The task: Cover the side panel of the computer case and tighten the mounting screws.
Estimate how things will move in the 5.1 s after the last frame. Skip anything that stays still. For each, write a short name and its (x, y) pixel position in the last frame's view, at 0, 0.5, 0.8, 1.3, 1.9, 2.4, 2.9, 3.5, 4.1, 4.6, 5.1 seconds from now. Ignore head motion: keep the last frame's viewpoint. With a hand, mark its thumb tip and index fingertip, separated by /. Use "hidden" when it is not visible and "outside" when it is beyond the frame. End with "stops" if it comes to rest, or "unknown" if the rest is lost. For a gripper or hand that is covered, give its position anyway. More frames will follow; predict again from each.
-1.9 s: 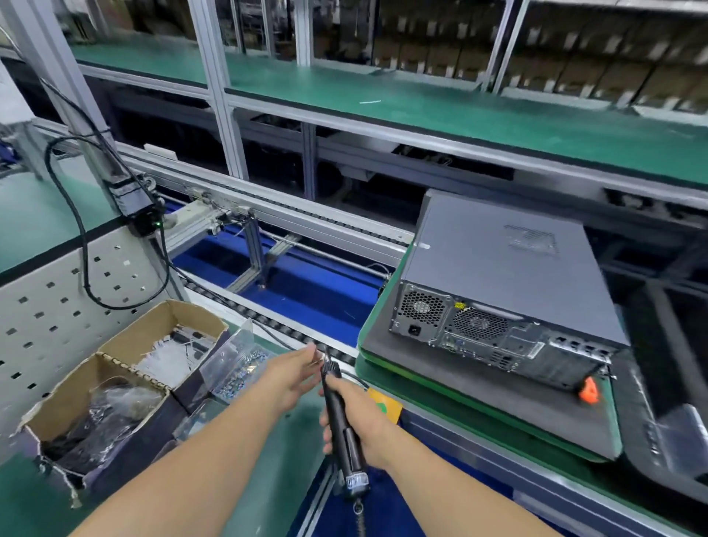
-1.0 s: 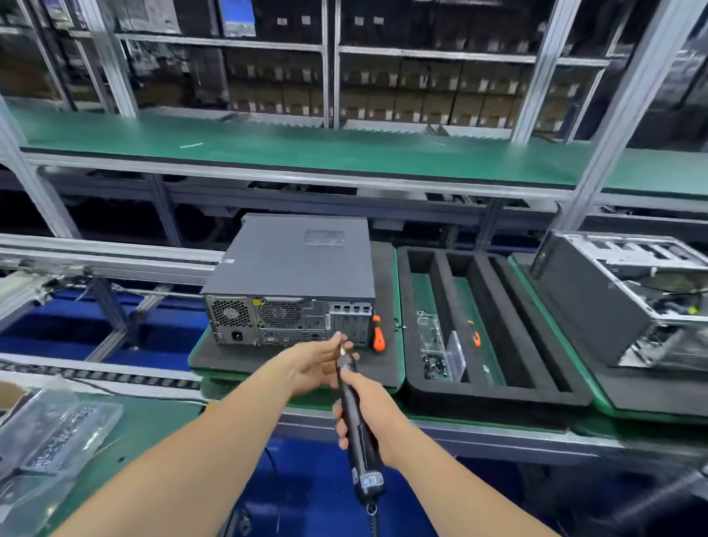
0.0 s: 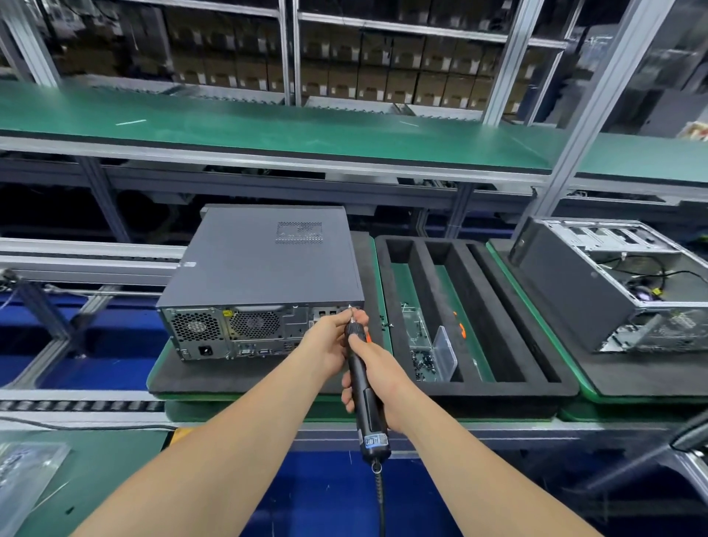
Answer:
black electric screwdriver: (365, 392) (368, 393) (364, 391) (365, 392) (361, 387) (367, 387) (356, 387) (243, 442) (72, 463) (78, 458) (110, 444)
left hand: (354, 313)/(363, 317) (355, 311)/(361, 313) (353, 310)/(359, 312) (349, 316)/(358, 312) (358, 316)/(367, 325) (364, 319)/(367, 321) (359, 318)/(363, 324) (211, 369)/(232, 373) outside outside (75, 388)/(83, 392)
right hand: (347, 339)/(342, 355) (346, 338)/(342, 352) (345, 339)/(342, 350) (345, 340)/(341, 352) (342, 335)/(337, 359) (334, 371)/(345, 362) (320, 380)/(338, 364) (208, 453)/(216, 430) (31, 474)/(53, 459) (37, 467)/(63, 452) (68, 457)/(91, 436)

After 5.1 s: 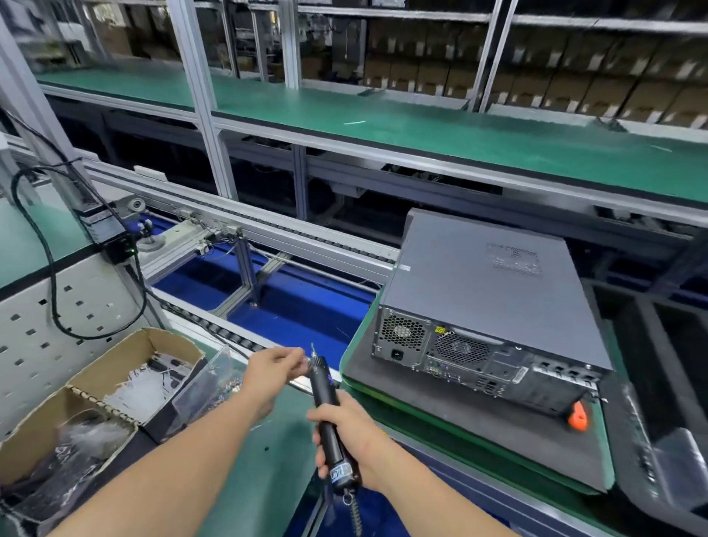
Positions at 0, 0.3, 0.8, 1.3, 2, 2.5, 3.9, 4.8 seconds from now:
black electric screwdriver: (331, 422) (413, 440) (492, 470) (468, 448) (456, 436) (454, 435) (429, 438) outside
small silver screw: (305, 358) (374, 345) (430, 354) (438, 340) (439, 328) (439, 326) (435, 325) hidden
left hand: (300, 353)/(303, 358) (371, 340)/(389, 346) (431, 350)/(445, 361) (442, 343)/(449, 343) (446, 342)/(448, 334) (445, 339)/(446, 332) (433, 347)/(441, 359) outside
right hand: (305, 421)/(315, 406) (380, 435)/(386, 417) (452, 461)/(451, 432) (423, 440)/(432, 411) (413, 442)/(427, 400) (410, 438)/(425, 396) (396, 426)/(409, 403) outside

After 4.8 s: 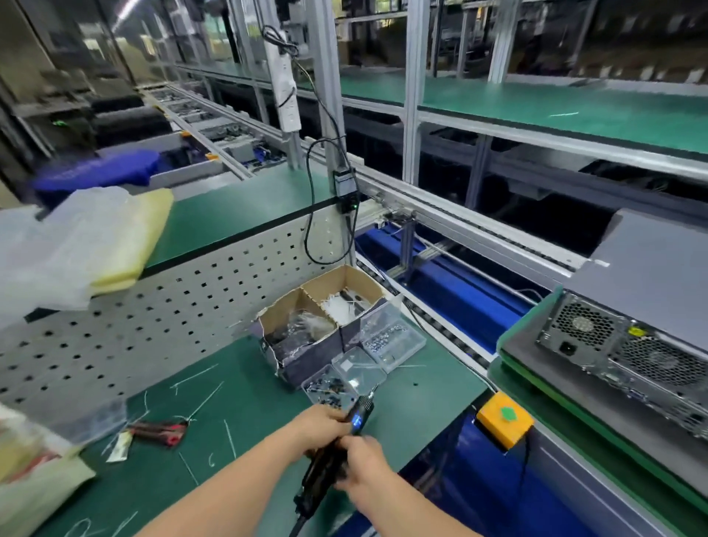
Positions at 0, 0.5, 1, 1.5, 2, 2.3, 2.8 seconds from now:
black electric screwdriver: (331, 456) (343, 437) (358, 447) (377, 419) hidden hidden hidden
left hand: (351, 431)/(352, 438) (354, 425)/(354, 416) (382, 421)/(385, 411) (469, 420)/(478, 422) (501, 401)/(505, 410) (500, 406)/(506, 411) (503, 408)/(508, 407)
right hand: (333, 449)/(334, 444) (356, 447)/(357, 437) (382, 436)/(372, 428) (481, 449)/(467, 430) (520, 427)/(516, 415) (521, 421)/(519, 415) (522, 425)/(521, 418)

